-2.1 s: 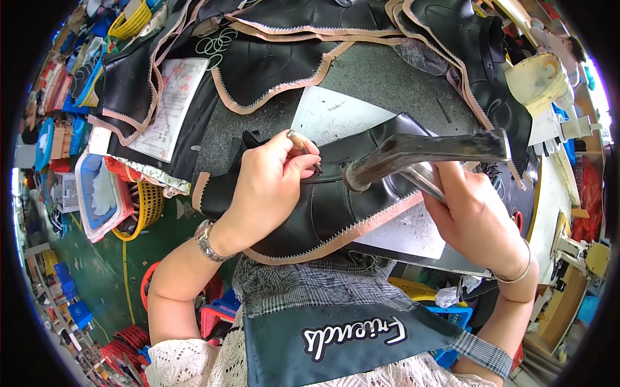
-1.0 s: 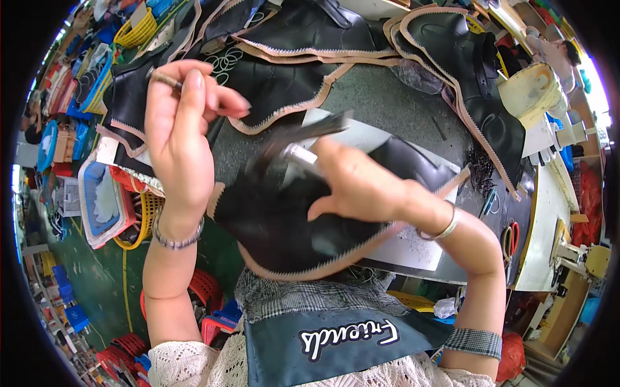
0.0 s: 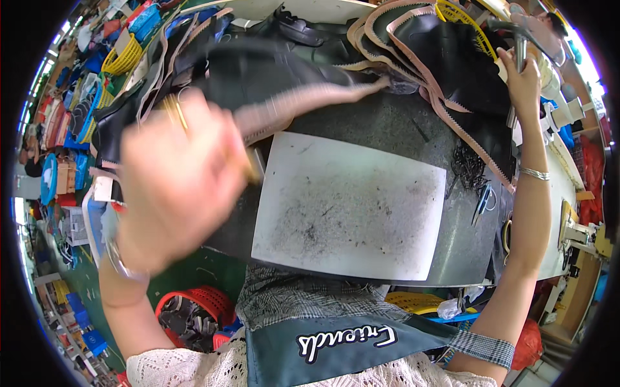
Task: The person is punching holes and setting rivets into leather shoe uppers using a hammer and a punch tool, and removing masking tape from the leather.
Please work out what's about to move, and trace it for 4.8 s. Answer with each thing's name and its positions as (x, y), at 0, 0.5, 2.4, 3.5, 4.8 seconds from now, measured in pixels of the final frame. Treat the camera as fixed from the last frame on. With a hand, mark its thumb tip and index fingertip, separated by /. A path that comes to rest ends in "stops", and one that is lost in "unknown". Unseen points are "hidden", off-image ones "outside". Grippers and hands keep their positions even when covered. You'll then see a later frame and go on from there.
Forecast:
metal claw hammer: (520, 46) (449, 122) (378, 166) (342, 195) (356, 177)
small metal hole punch: (247, 164) (283, 207) (313, 178) (258, 176) (294, 186)
black leather shoe upper: (271, 82) (308, 226) (307, 219) (295, 225) (295, 228)
left hand: (228, 142)/(223, 142) (278, 235)/(280, 207) (303, 178)/(303, 178) (272, 184)/(271, 183) (282, 191)/(283, 190)
right hand: (497, 49)/(512, 60) (421, 169)/(436, 151) (419, 194)/(415, 178) (365, 216)/(355, 192) (389, 206)/(383, 190)

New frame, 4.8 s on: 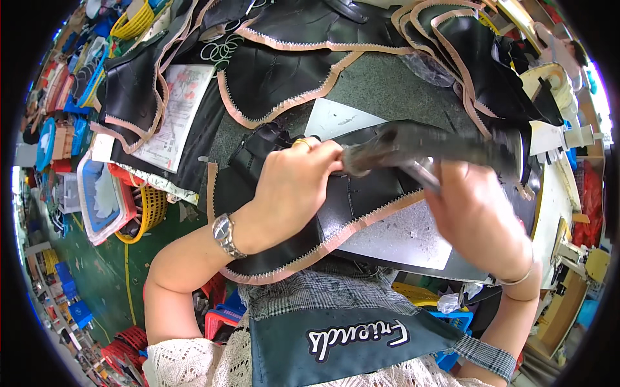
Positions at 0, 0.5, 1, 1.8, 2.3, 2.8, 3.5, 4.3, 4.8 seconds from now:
metal claw hammer: (412, 153) (363, 148) (428, 117) (515, 79) (427, 158) (427, 128) (437, 138) (381, 157) (405, 134)
small metal hole punch: (339, 155) (237, 15) outside (343, 168) (326, 127) (351, 142) (353, 142) (295, 135) (323, 147)
black leather shoe upper: (334, 198) (340, 185) (524, 69) (456, 80) stops
black leather shoe upper: (320, 24) (320, 24) outside (362, 179) (343, 179) (342, 182) (342, 185) (322, 186) (324, 184)
left hand: (325, 158)/(327, 157) (246, 18)/(246, 9) outside (327, 188)/(340, 174) (337, 137)/(337, 137) (345, 146)/(346, 138) (345, 144)/(346, 141) (305, 144)/(306, 142) (317, 153)/(316, 147)
right hand: (438, 186)/(438, 169) (394, 154)/(398, 128) (523, 85)/(536, 73) (486, 117)/(501, 117) (419, 194)/(433, 171) (444, 168)/(440, 145) (448, 177)/(450, 155) (403, 185)/(399, 167) (429, 159)/(428, 131)

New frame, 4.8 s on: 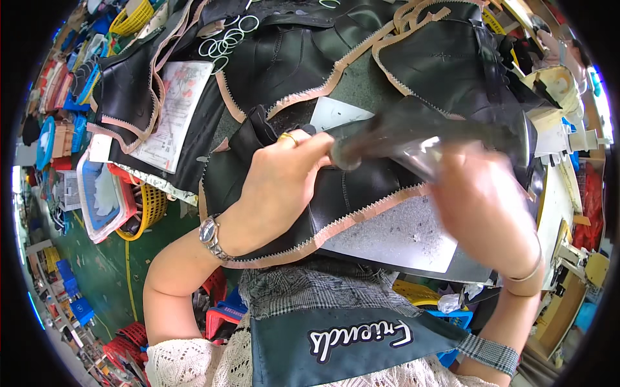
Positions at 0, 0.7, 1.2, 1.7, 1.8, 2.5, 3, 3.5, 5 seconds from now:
metal claw hammer: (417, 140) (499, 101) (322, 94) (512, 40) (492, 45) (537, 37) (443, 210) (477, 195) (416, 209)
small metal hole punch: (329, 150) (324, 142) (189, 17) (331, 44) (342, 49) (354, 259) (370, 148) (365, 143) (344, 160)
black leather shoe upper: (329, 189) (330, 188) (318, 186) (488, 44) (471, 41) (502, 87) stops
black leather shoe upper: (295, 53) (295, 53) (295, 53) (295, 53) (310, 37) (355, 190) (370, 205) (366, 203) (366, 217)
left hand: (322, 155)/(322, 150) (319, 154)/(322, 148) (209, 20)/(221, 23) (360, 78)/(337, 47) (345, 68)/(329, 50) (333, 261)/(352, 226) (376, 163)/(381, 160) (373, 162)/(373, 158) (360, 174)/(361, 171)
right hand: (440, 168)/(441, 139) (480, 137)/(490, 131) (335, 161)/(349, 112) (493, 55)/(516, 54) (478, 58)/(503, 57) (512, 30)/(528, 47) (436, 231)/(448, 216) (459, 223)/(472, 195) (431, 228)/(432, 208)

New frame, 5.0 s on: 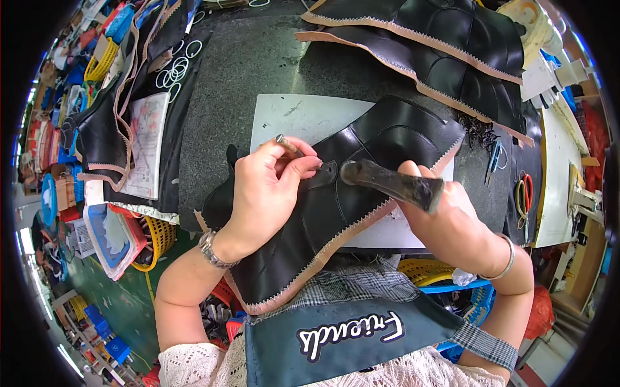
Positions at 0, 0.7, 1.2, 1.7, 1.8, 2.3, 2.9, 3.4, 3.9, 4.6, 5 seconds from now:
metal claw hammer: (387, 182) (485, 103) (465, 134) (407, 169) (373, 180) (376, 178) (399, 163) (421, 149) (459, 136) (471, 119) (467, 160)
small metal hole punch: (293, 148) (322, 153) (308, 137) (297, 139) (291, 135) (276, 156) (310, 168) (292, 151) (288, 149) (312, 160) (252, 142)
black leather shoe upper: (325, 201) (321, 198) (327, 200) (324, 201) (323, 201) (320, 201) (320, 201) (323, 200) (326, 197) (326, 197) (323, 189)
left hand: (313, 158)/(314, 155) (328, 167)/(324, 161) (324, 153)/(324, 153) (314, 146)/(314, 146) (306, 140)/(307, 141) (295, 164)/(292, 163) (308, 175)/(304, 170) (303, 167)/(302, 164) (297, 164)/(301, 163) (318, 173)/(311, 166) (273, 138)/(270, 146)
right hand: (411, 199)/(405, 177) (451, 169)/(465, 144) (442, 164)/(461, 157) (430, 194)/(418, 163) (413, 196)/(396, 164) (410, 197)/(387, 161) (433, 189)/(433, 185) (421, 175)/(438, 172) (442, 171)/(446, 144) (445, 160)/(456, 134) (463, 186)/(471, 160)

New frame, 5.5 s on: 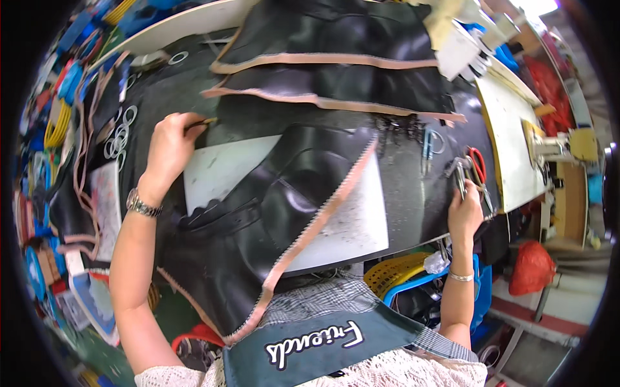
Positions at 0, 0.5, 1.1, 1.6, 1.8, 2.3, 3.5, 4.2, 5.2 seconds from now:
metal claw hammer: (461, 176) (455, 195) stops
black leather shoe upper: (266, 218) (266, 218) (260, 243) (258, 238) (257, 241) (263, 245) (266, 243) stops
small metal pronged stud: hidden hidden hidden (247, 234) (245, 235) (243, 243) (253, 239) (255, 241) (247, 247)
left hand: (198, 129)/(198, 121) (208, 167)/(208, 140) (223, 247)/(215, 236) (224, 242)/(219, 231) (222, 244)/(218, 232) (223, 249)/(222, 234) (240, 250)/(223, 242) (245, 251)/(233, 235) (238, 244)/(229, 237)
right hand: (459, 188)/(466, 178) (402, 152)/(406, 137) (267, 245)/(264, 246) (257, 234)/(258, 224) (265, 237)/(259, 239) (259, 240)/(252, 237) (262, 237)/(266, 226) (262, 237)/(266, 227) (256, 241)/(272, 224)

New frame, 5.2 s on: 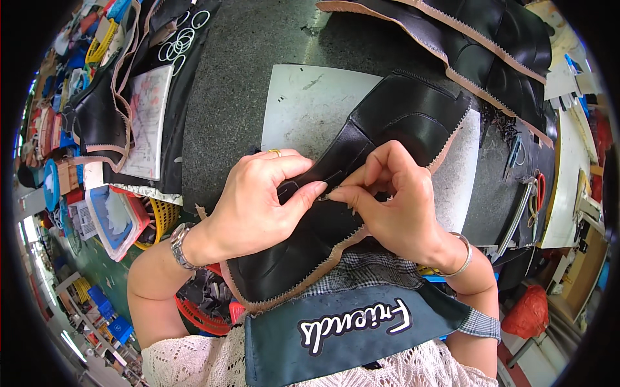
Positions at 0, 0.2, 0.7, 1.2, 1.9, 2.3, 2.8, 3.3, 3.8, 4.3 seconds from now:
black leather shoe upper: (331, 198) (331, 198) (341, 205) (340, 202) (331, 207) (322, 198) (321, 197) (329, 203) (354, 198) (364, 195)
left hand: (317, 189)/(307, 178) (314, 197)/(311, 179) (312, 202)/(327, 180) (303, 195)/(321, 176) (303, 201)/(313, 185) (305, 173)/(311, 164) (303, 170)/(309, 162) (309, 188)/(319, 170) (328, 195)/(342, 171) (340, 206)/(348, 179)
right hand: (336, 192)/(365, 178) (341, 184)/(374, 172) (362, 195)/(371, 186) (366, 200)/(362, 176) (355, 205)/(344, 182) (354, 197)/(340, 170) (354, 197)/(342, 170) (347, 174)/(338, 143) (384, 200)/(375, 169) (387, 192)/(387, 168)

